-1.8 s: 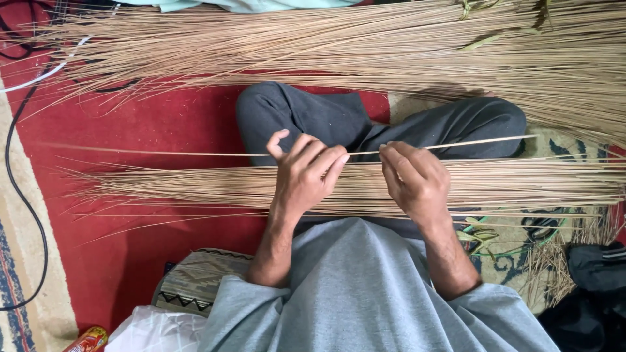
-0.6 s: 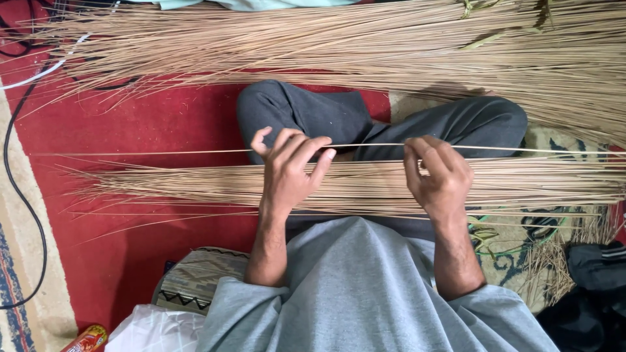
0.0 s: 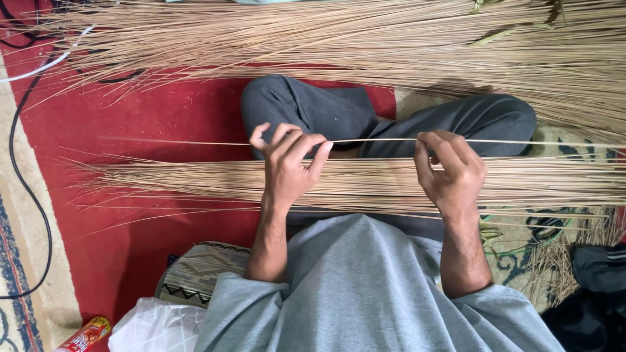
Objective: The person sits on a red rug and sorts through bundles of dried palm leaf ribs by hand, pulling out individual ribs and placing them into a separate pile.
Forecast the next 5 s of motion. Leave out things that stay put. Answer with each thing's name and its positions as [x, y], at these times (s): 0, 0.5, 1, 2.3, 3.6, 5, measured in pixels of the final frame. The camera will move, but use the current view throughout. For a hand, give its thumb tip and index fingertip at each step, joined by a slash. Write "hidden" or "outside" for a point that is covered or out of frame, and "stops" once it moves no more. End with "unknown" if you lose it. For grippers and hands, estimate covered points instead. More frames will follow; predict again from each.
thin dried palm rib: [377, 140] [389, 141] [360, 143] [367, 159] hidden hidden
left hand: [331, 142]/[326, 145] [327, 142]/[326, 143] [275, 137]/[273, 137] [311, 168]/[313, 164] [337, 79]/[338, 79] [276, 134]/[284, 127]
right hand: [424, 138]/[419, 135] [418, 140]/[414, 137] [426, 151]/[427, 150] [423, 172]/[424, 166] [399, 75]/[403, 74] [357, 127]/[355, 123]

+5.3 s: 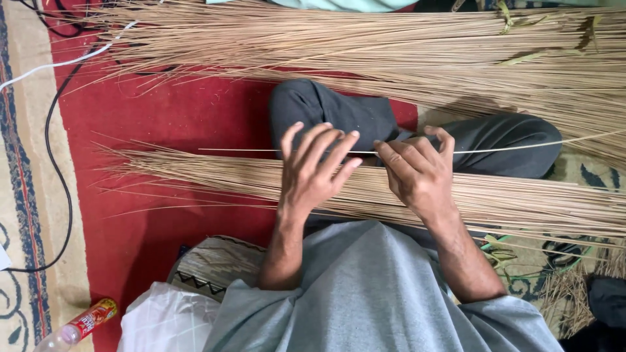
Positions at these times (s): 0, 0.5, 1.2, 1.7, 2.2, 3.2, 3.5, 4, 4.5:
thin dried palm rib: [458, 152] [393, 146] [352, 149] [333, 144] [341, 149] [281, 145] [276, 142] [321, 148] [329, 157]
left hand: [359, 157]/[358, 135] [313, 142]/[318, 137] [343, 148]/[337, 134] [330, 147]/[331, 144] [342, 151]/[344, 148] [372, 157]/[368, 156] [382, 162]/[379, 151] [371, 159]/[362, 145] [385, 166]/[382, 162]
right hand: [383, 149]/[377, 145] [417, 144]/[412, 143] [422, 152]/[420, 153] [441, 151]/[436, 150] [433, 157]/[428, 157] [413, 165]/[409, 160] [420, 163]/[413, 159] [428, 162]/[425, 159] [419, 172]/[412, 168]

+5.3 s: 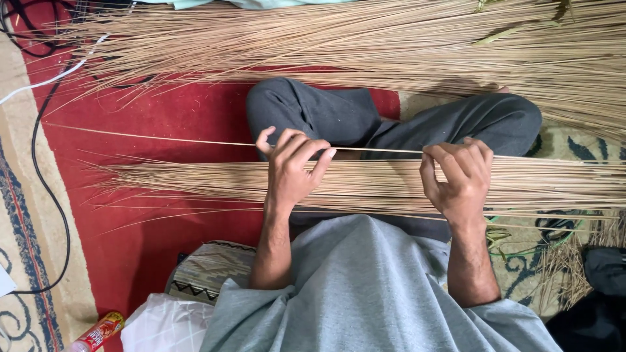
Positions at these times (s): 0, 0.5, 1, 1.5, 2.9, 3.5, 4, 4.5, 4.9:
thin dried palm rib: [339, 149] [355, 146] [352, 150] [356, 151] [466, 166] [431, 161] [397, 160] [381, 162] [362, 161]
left hand: [335, 149]/[331, 149] [335, 150]/[331, 146] [347, 156]/[342, 151] [344, 151]/[340, 152] [349, 164]/[350, 163] [287, 157]/[286, 159] [300, 157]/[298, 160] [310, 158]/[305, 161] [331, 159]/[325, 160]
right hand: [430, 152]/[426, 150] [431, 150]/[425, 147] [413, 151]/[407, 150] [399, 150]/[393, 151] [389, 163]/[388, 162] [399, 158]/[398, 160] [393, 158]/[392, 159] [390, 160]/[387, 161] [386, 162]/[383, 162]

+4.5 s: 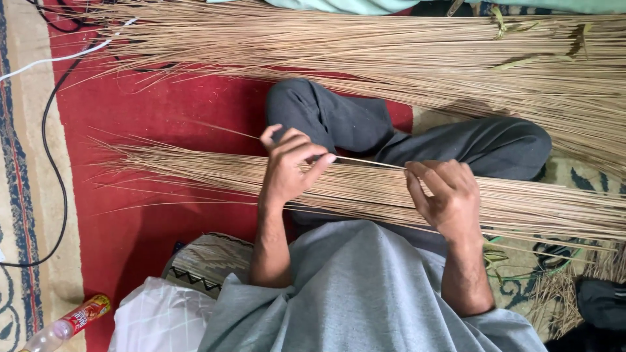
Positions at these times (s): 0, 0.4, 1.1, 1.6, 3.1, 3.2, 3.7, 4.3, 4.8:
thin dried palm rib: [403, 168] [382, 166] [423, 171] [442, 182] hidden hidden hidden hidden hidden
thin dried palm rib: hidden hidden hidden hidden hidden hidden [402, 65] [411, 42] [443, 137]
left hand: [333, 157]/[327, 159] [353, 161]/[347, 160] [328, 159]/[326, 157] [326, 168]/[326, 164] [322, 74]/[323, 64] [322, 74]/[324, 63] [319, 73]/[319, 44] [253, 109]/[252, 98] [232, 148]/[242, 137]
right hand: [411, 168]/[408, 168] [406, 169]/[403, 169] [434, 171]/[435, 172] [441, 182]/[443, 178] [401, 92]/[398, 93] [412, 84]/[407, 84] [445, 64]/[436, 60] [539, 32]/[535, 24] [368, 140]/[360, 134]

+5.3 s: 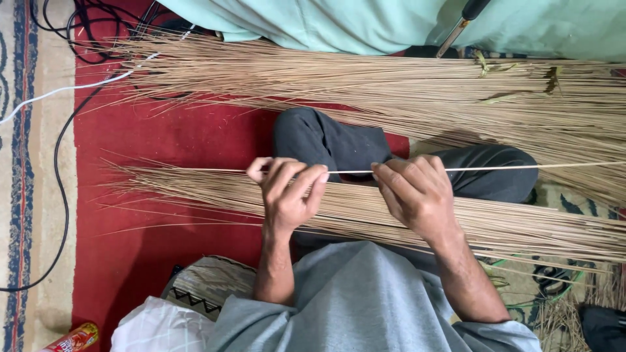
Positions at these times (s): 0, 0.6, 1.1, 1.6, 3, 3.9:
thin dried palm rib: [445, 170] [390, 179] [376, 180] [340, 173] [326, 167] [332, 177]
left hand: [325, 175]/[326, 170] [337, 177]/[338, 174] [374, 179]/[375, 175] [383, 184]/[380, 177] [366, 176]/[363, 175] [377, 185]/[373, 184]
right hand: [379, 172]/[377, 171] [396, 179]/[394, 178] [398, 181]/[397, 183] [407, 184]/[405, 185] [442, 189]/[440, 189] [432, 194]/[429, 192]

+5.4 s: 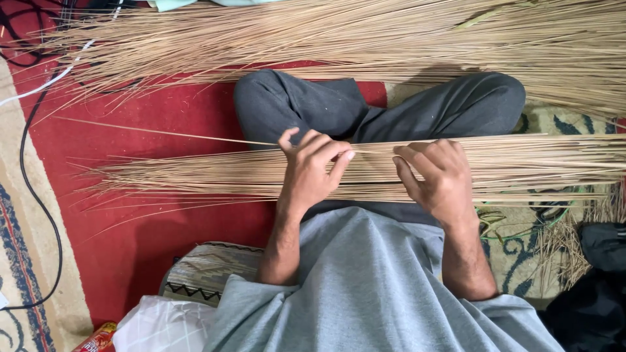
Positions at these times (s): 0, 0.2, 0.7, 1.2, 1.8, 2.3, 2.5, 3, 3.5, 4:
thin dried palm rib: [333, 148] [346, 146] [365, 147] [380, 150] [379, 153] [372, 163] [367, 158] [364, 151] [364, 155] [358, 145]
left hand: [351, 151]/[352, 151] [342, 152]/[343, 148] [334, 150]/[337, 147] [330, 152]/[333, 149] [316, 154]/[318, 154] [340, 163]/[340, 165] [314, 159]/[313, 161] [312, 157]/[313, 155] [306, 160]/[306, 150] [312, 149]/[313, 139]
right hand: [399, 156]/[398, 152] [416, 151]/[413, 149] [420, 151]/[416, 150] [419, 155]/[418, 154] [428, 157]/[428, 153] [387, 167]/[388, 162] [407, 160]/[406, 157] [420, 151]/[418, 149] [431, 157]/[430, 150] [425, 139]/[424, 130]

